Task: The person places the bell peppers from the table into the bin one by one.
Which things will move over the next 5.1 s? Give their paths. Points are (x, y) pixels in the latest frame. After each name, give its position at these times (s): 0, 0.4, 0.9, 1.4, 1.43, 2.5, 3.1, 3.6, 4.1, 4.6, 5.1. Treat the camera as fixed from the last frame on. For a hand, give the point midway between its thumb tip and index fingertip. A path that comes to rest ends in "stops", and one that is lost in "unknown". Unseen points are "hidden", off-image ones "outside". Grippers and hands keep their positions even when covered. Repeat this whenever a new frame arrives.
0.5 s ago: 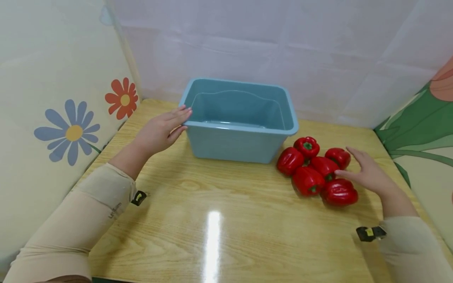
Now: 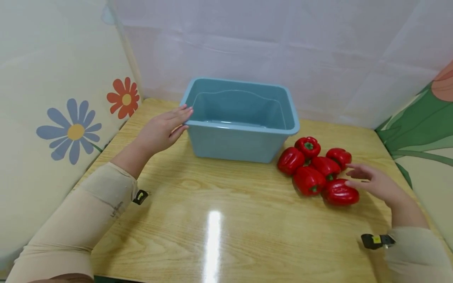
red bell pepper: (341, 193) (341, 193) (341, 193) (342, 193) (343, 193) (343, 159) (337, 137) (326, 117) (310, 108) (291, 106) (286, 105)
right hand: (338, 173) (337, 184) (337, 189) (336, 190) (337, 190) (338, 159) (333, 137) (322, 117) (305, 107) (286, 105) (281, 103)

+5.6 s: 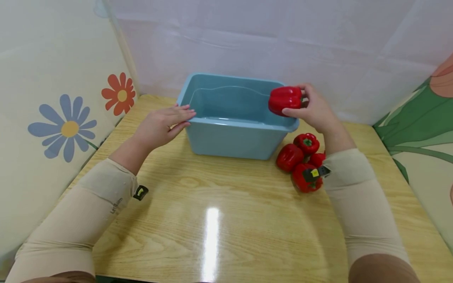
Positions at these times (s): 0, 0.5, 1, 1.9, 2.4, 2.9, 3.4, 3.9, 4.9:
red bell pepper: (285, 101) (251, 114) hidden hidden hidden hidden hidden hidden hidden
right hand: (280, 99) (278, 101) (278, 102) (302, 107) (316, 120) (328, 132) (330, 142) (328, 148) (329, 148)

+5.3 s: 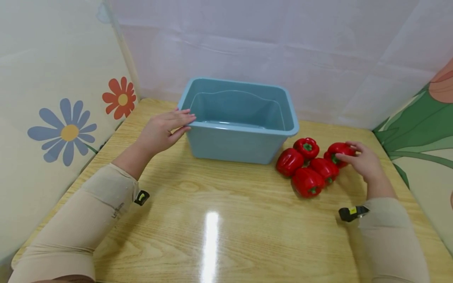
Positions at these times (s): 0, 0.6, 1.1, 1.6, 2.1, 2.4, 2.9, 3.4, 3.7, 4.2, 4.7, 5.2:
red bell pepper: (340, 154) (339, 142) (334, 132) (329, 125) (324, 117) (318, 114) (306, 111) (294, 111) (290, 112) (282, 116) stops
right hand: (334, 146) (333, 134) (330, 124) (324, 115) (319, 108) (314, 106) (301, 103) (289, 103) (284, 105) (276, 108) stops

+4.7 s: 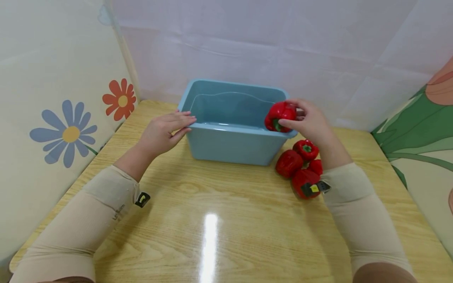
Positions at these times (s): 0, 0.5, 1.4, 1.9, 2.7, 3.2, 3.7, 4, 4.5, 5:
right hand: (275, 110) (275, 111) (276, 113) (278, 113) (305, 132) (315, 142) (317, 153) (313, 162) (311, 166) (313, 162)

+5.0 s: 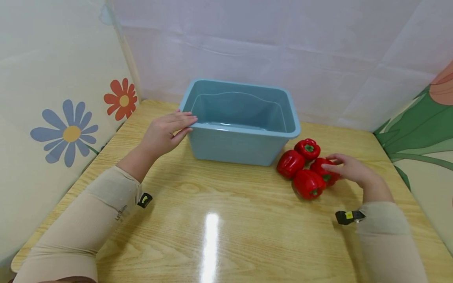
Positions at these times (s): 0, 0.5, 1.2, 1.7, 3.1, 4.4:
red bell pepper: (325, 171) (325, 171) (324, 172) (324, 172) (329, 145) (317, 118)
right hand: (315, 163) (315, 163) (315, 162) (314, 163) (326, 137) (313, 110)

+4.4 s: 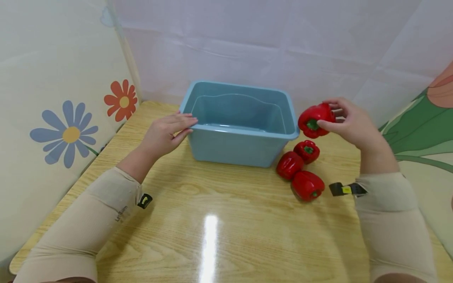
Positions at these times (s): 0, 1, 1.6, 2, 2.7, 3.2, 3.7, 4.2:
red bell pepper: (316, 120) (293, 116) (284, 120) (283, 120) (253, 127) stops
right hand: (312, 112) (288, 108) (278, 112) (276, 113) (277, 113) (276, 117) (278, 117) (285, 118)

